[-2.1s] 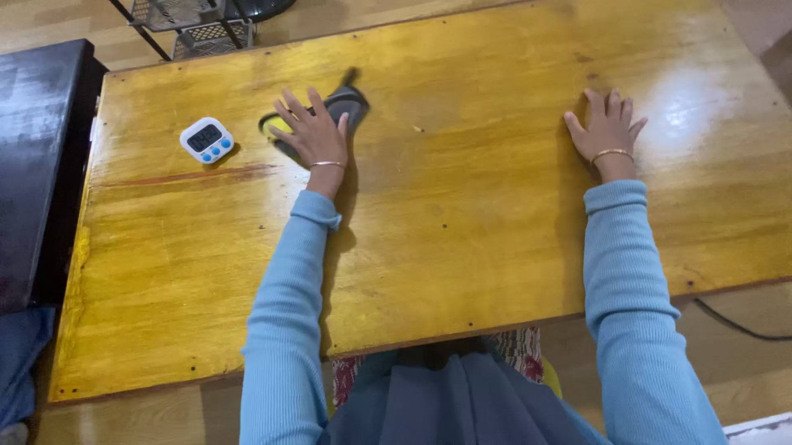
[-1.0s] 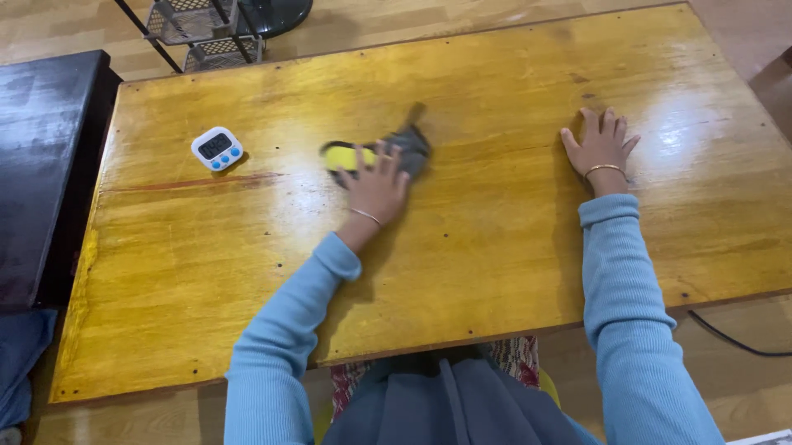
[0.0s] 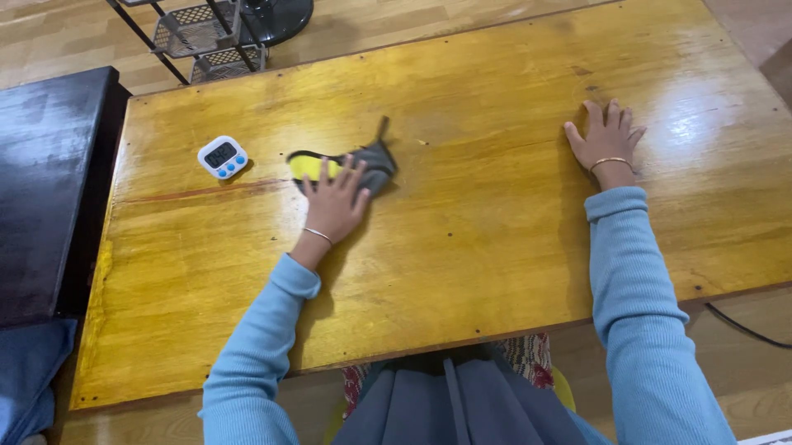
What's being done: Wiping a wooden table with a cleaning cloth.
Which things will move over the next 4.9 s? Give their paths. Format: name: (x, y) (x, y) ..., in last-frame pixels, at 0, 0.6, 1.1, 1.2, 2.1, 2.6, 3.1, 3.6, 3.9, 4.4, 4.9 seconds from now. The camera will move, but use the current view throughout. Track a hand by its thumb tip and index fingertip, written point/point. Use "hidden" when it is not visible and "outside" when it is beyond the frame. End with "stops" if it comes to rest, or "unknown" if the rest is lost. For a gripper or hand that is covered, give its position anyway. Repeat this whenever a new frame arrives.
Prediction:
grey and yellow cleaning cloth: (344, 171) (314, 159) (416, 208) (459, 248) (461, 248) (325, 160) (462, 248) (324, 150) (353, 160) (453, 226) (317, 157)
left hand: (367, 193)/(362, 161) (341, 172)/(331, 146) (428, 242)/(436, 207) (452, 278)/(469, 245) (459, 285)/(469, 243) (344, 174)/(342, 150) (457, 288)/(473, 253) (344, 173)/(348, 149) (366, 188)/(370, 160) (447, 260)/(466, 234) (340, 183)/(337, 152)

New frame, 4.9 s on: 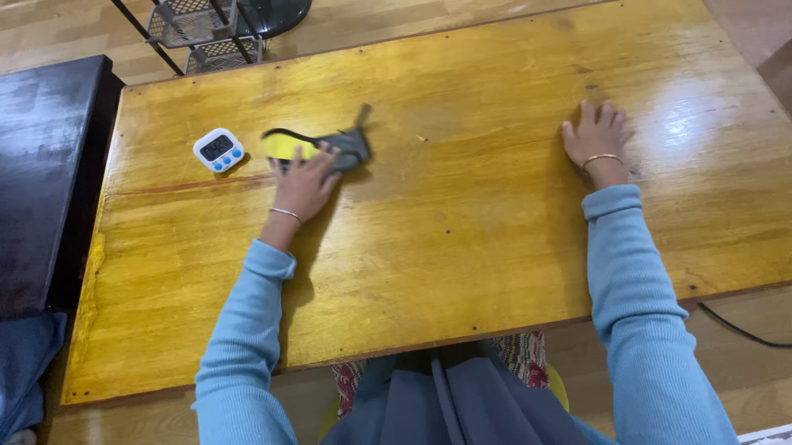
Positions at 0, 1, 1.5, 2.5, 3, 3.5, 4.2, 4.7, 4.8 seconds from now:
grey and yellow cleaning cloth: (317, 152) (422, 152) (449, 164) (432, 169) (622, 115) (393, 238) (595, 110) (392, 224) (436, 164)
left hand: (340, 179)/(337, 148) (336, 136)/(353, 125) (362, 147)/(336, 133) (342, 159)/(329, 134) (342, 167)/(323, 139) (334, 165)/(323, 141) stops
right hand: (561, 126)/(582, 101) (493, 142)/(489, 132) (522, 111)/(541, 81) (420, 207)/(408, 173) (576, 111)/(625, 73) (392, 274)/(365, 247) (567, 116)/(583, 98) (397, 253)/(375, 232) (434, 189)/(423, 165)

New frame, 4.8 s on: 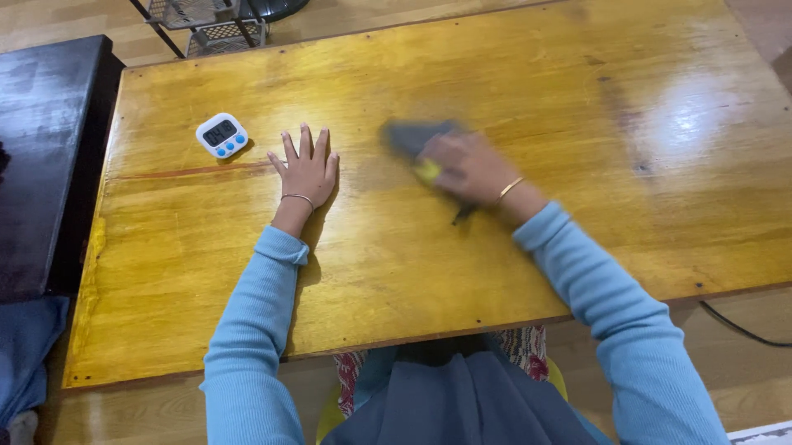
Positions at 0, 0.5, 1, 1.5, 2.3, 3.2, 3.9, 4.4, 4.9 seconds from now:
grey and yellow cleaning cloth: (438, 156) (531, 107) (409, 178) (481, 122) (557, 97) (493, 111) (367, 239) (555, 89) (351, 279)
right hand: (436, 181)/(424, 156) (511, 123)/(516, 100) (423, 208)/(404, 201) (473, 148)/(468, 121) (536, 111)/(541, 85) (487, 129)/(480, 105) (390, 262)/(357, 249) (527, 108)/(539, 82) (380, 311)/(345, 299)

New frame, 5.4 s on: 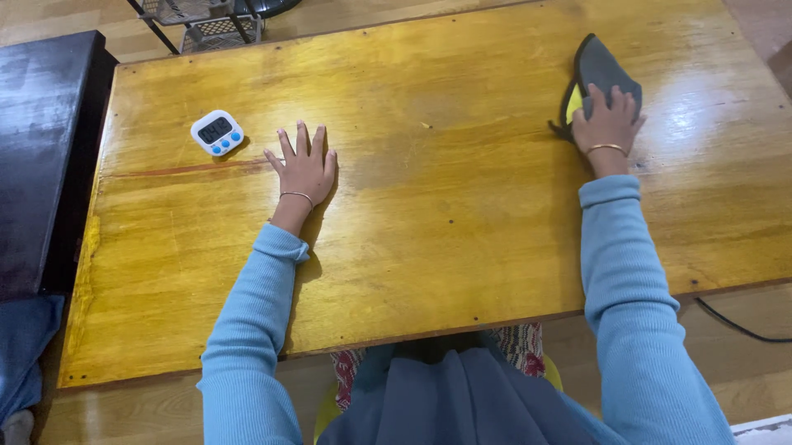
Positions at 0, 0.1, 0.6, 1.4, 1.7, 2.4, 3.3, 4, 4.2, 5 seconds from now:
grey and yellow cleaning cloth: (601, 89) (563, 95) (368, 230) (422, 169) (381, 219) (489, 127) (580, 93) stops
right hand: (572, 108)/(589, 82) (544, 114)/(550, 94) (385, 257)/(357, 238) (422, 205)/(405, 176) (404, 249)/(372, 226) (471, 151)/(476, 122) (562, 120)/(571, 89) stops

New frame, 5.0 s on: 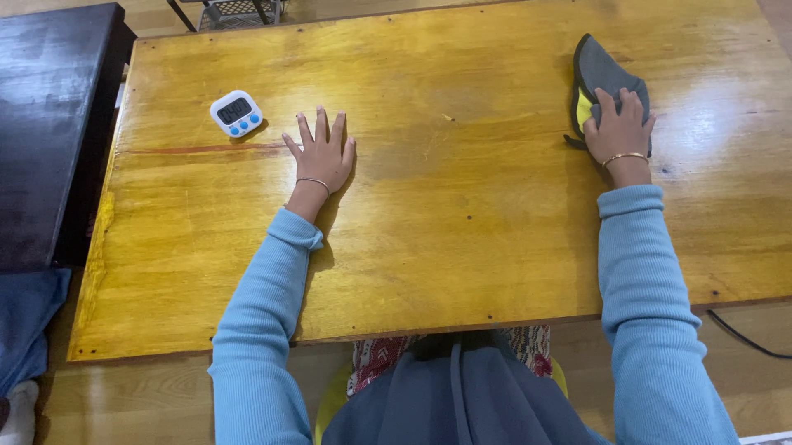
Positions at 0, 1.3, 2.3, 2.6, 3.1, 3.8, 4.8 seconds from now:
grey and yellow cleaning cloth: (609, 93) (609, 94) (609, 92) (610, 92) (610, 92) (512, 119) (598, 95)
right hand: (589, 120)/(601, 88) (590, 120)/(601, 88) (588, 121)/(600, 89) (589, 119)/(602, 88) (589, 119)/(601, 87) (509, 150)/(502, 121) (582, 121)/(591, 94)

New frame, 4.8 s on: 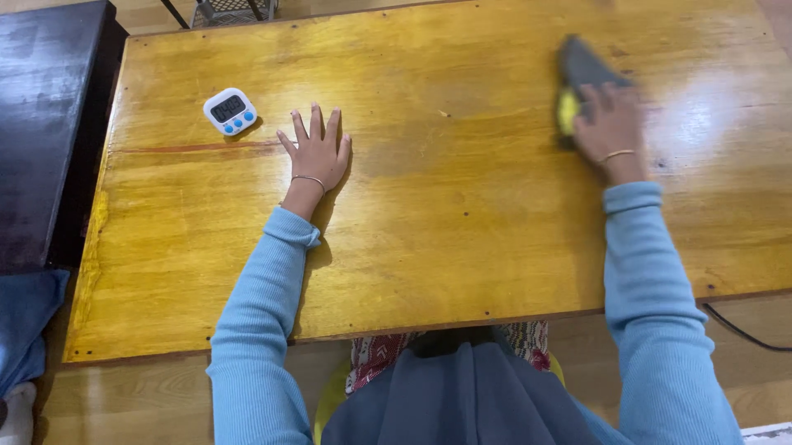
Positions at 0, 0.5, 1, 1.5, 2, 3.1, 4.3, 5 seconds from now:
grey and yellow cleaning cloth: (594, 91) (401, 207) (539, 109) (415, 195) (578, 97) (587, 95) (519, 118) (604, 87)
right hand: (578, 118)/(587, 90) (428, 229)/(399, 206) (538, 135)/(528, 105) (433, 221)/(407, 200) (574, 122)/(565, 90) (579, 121)/(575, 95) (515, 143)/(509, 121) (598, 113)/(596, 85)

